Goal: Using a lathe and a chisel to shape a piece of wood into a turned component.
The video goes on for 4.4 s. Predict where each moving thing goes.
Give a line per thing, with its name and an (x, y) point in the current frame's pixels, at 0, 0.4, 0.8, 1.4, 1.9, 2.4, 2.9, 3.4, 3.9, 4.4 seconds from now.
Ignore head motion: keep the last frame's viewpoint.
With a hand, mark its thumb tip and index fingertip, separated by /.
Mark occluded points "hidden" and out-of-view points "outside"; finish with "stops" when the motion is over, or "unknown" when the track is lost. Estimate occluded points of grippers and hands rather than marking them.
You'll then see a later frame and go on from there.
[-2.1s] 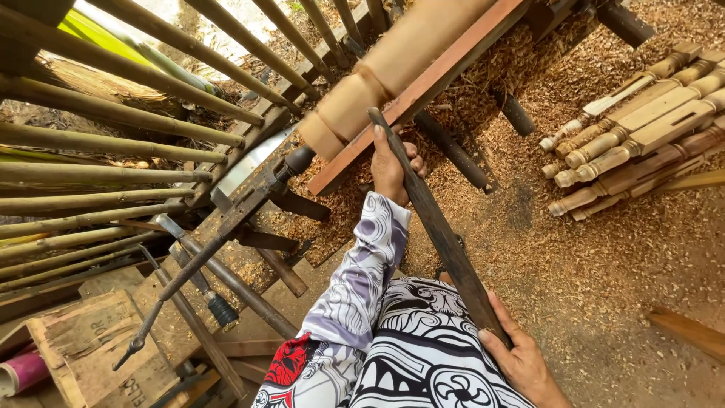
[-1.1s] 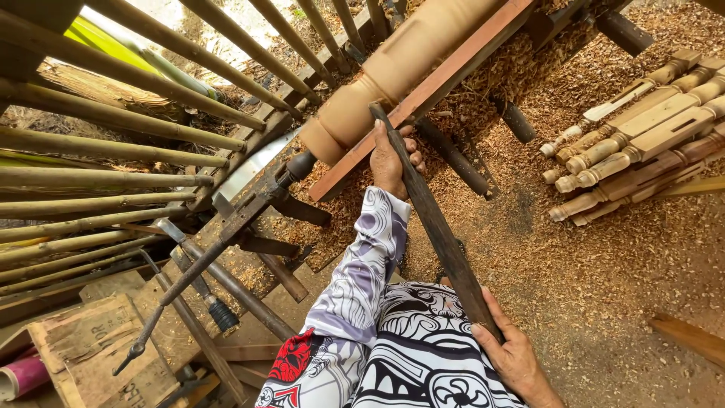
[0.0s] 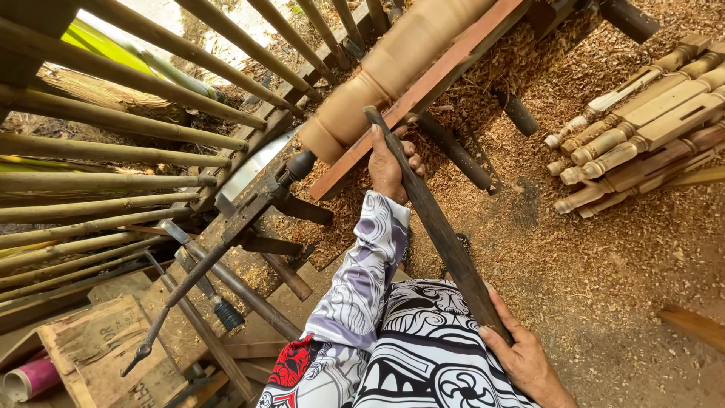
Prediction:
chisel with a dark flat wooden handle: (438, 228) (439, 225) (441, 232) (436, 232) (421, 223) (420, 224) (415, 224) (413, 222) (413, 232) (411, 230)
left hand: (371, 127)/(405, 130) (371, 122)/(406, 129) (372, 135)/(397, 133) (370, 132)/(403, 135) (363, 120)/(402, 131) (362, 126)/(390, 127) (358, 126)/(392, 132) (358, 125)/(393, 134) (356, 137)/(382, 138) (352, 137)/(385, 140)
right hand: (482, 331)/(490, 292) (479, 329)/(489, 290) (489, 338)/(496, 298) (481, 335)/(489, 296) (461, 330)/(473, 291) (466, 338)/(476, 295) (462, 337)/(472, 295) (456, 337)/(467, 294) (460, 347)/(471, 302) (455, 346)/(466, 303)

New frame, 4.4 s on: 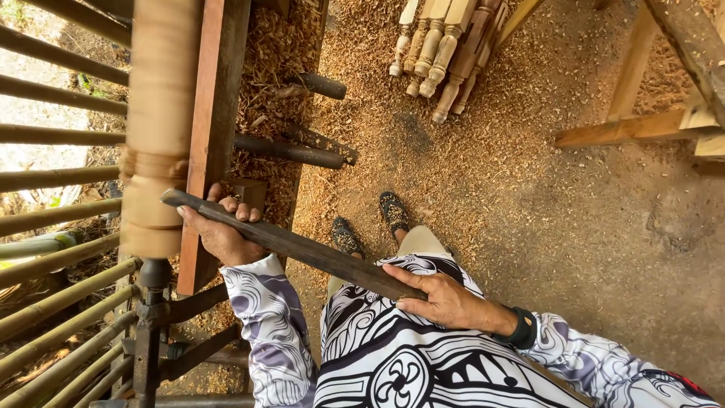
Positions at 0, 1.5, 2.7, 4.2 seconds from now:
chisel with a dark flat wooden handle: (294, 246) (298, 245) (325, 243) (328, 244)
left hand: (177, 211)/(217, 188) (180, 209)/(220, 186) (185, 216)/(220, 192) (192, 219)/(228, 192)
right hand: (399, 308)/(385, 265) (404, 304)/(389, 263) (425, 285)/(411, 250) (432, 285)/(417, 251)

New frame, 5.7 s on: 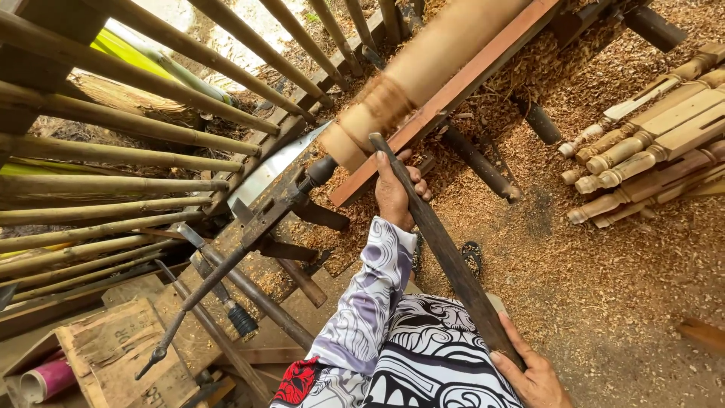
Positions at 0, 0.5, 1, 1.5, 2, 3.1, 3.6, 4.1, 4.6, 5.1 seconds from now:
left hand: (376, 153)/(409, 153) (378, 148)/(415, 154) (379, 160)/(404, 155) (377, 157)/(410, 157) (376, 153)/(414, 160) (376, 158)/(411, 158) (379, 155)/(417, 160) (378, 166)/(404, 162) (376, 164)/(407, 163) (378, 163)/(417, 166)
right hand: (496, 355)/(503, 317) (493, 353)/(503, 313) (507, 364)/(512, 324) (500, 361)/(506, 319) (494, 358)/(505, 317) (500, 363)/(508, 324) (495, 361)/(505, 321) (507, 370)/(512, 330) (503, 370)/(508, 330) (498, 369)/(508, 330)

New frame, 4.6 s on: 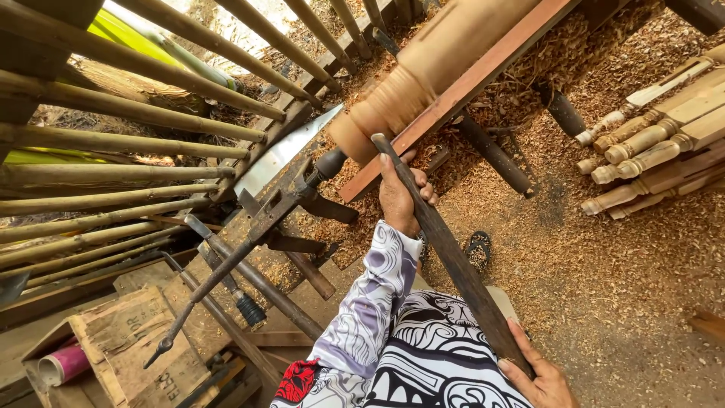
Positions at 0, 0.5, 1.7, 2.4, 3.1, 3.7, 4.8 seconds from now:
chisel with a dark flat wooden handle: (452, 255) (451, 253) (451, 255) (451, 257) (449, 252) (448, 251) (497, 120)
left hand: (381, 155)/(413, 154) (383, 153)/(423, 157) (382, 156)/(420, 158) (379, 157)/(414, 158) (379, 153)/(415, 161) (377, 153)/(411, 161) (397, 247)/(403, 247)
right hand: (505, 364)/(512, 324) (500, 363)/(511, 325) (506, 367)/(512, 326) (508, 366)/(512, 325) (504, 360)/(510, 319) (504, 355)/(507, 315) (531, 178)/(556, 155)

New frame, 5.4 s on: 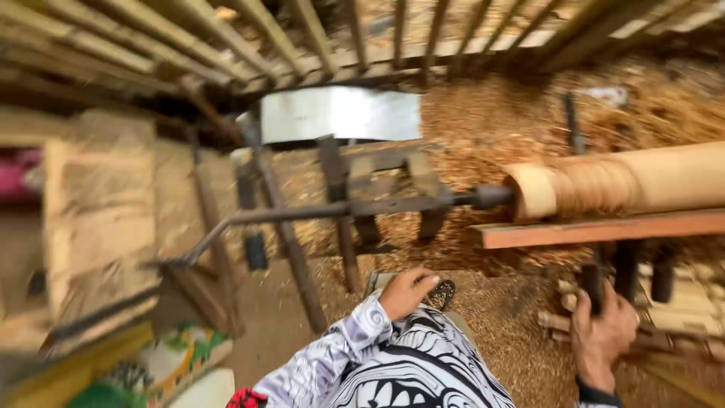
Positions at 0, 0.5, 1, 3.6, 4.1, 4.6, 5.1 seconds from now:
gouge with a long round wooden handle: (282, 224) (230, 225) (238, 263) (539, 400) (542, 406) (537, 406) (498, 385)
left hand: (430, 279)/(429, 277) (259, 279)/(260, 275) (270, 287)/(269, 291) (600, 266)/(604, 276) (610, 269)/(612, 279) (606, 270)/(607, 280) (599, 268)/(599, 277)
right hand: (578, 293)/(602, 286) (473, 338)/(491, 318) (426, 384)/(427, 355) unknown

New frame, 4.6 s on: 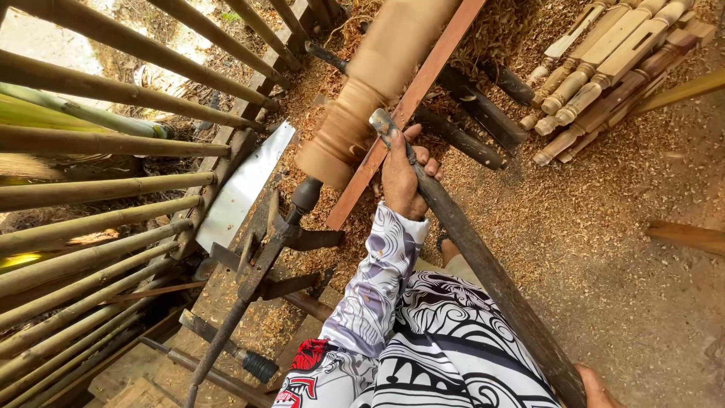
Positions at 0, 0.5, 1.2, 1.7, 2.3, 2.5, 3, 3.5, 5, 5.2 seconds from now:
gouge with a long round wooden handle: (477, 256) (476, 258) (472, 264) (472, 262) (473, 256) (473, 258) (471, 260) (469, 264) (472, 268) (473, 273)
left hand: (392, 132)/(419, 129) (389, 135)/(415, 132) (382, 144)/(406, 139) (382, 143)/(406, 138) (388, 130)/(416, 125) (386, 133)/(413, 129) (383, 138)/(410, 134) (383, 142)/(409, 138) (382, 151)/(409, 147) (383, 152)/(411, 149)

